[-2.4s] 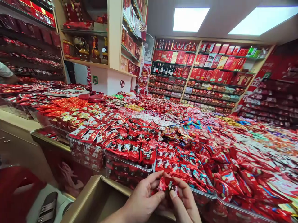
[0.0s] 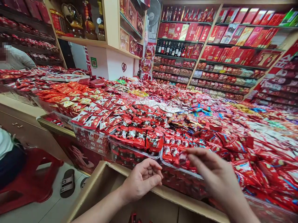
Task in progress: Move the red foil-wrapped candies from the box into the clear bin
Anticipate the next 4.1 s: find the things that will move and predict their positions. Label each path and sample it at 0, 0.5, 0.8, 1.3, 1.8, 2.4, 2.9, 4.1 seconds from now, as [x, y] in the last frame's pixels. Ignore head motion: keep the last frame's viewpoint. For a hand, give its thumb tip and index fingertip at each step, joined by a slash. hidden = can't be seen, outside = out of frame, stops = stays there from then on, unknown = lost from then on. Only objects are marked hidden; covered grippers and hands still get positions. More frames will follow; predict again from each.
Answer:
red foil-wrapped candy: [182, 159] [168, 131] hidden hidden hidden hidden hidden hidden
red foil candy with teal patch: hidden hidden hidden hidden outside [170, 203] hidden [197, 132]
left hand: [162, 179]/[161, 171] [161, 179]/[161, 179] [160, 180]/[161, 180] [165, 181]/[166, 179] [164, 182]/[165, 179] [169, 206]/[174, 193] [165, 204]/[171, 193] [165, 201]/[170, 195]
right hand: [187, 157]/[185, 152] [169, 132]/[167, 132] [170, 131]/[166, 132] outside outside [177, 211]/[173, 202] unknown

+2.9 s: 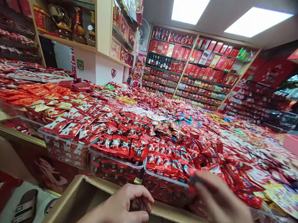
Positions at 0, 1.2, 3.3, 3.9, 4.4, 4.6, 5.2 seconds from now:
red foil candy with white print: hidden hidden [159, 213] [153, 201] [176, 161] [163, 144] hidden
red foil candy with blue patch: hidden hidden [148, 205] [143, 205] [148, 199] [147, 198] [145, 189]
left hand: [146, 219]/[153, 206] [147, 216]/[152, 208] [150, 210]/[157, 198] [151, 216]/[159, 198] [146, 206]/[154, 194] [144, 203]/[151, 193] [144, 196]/[148, 181]

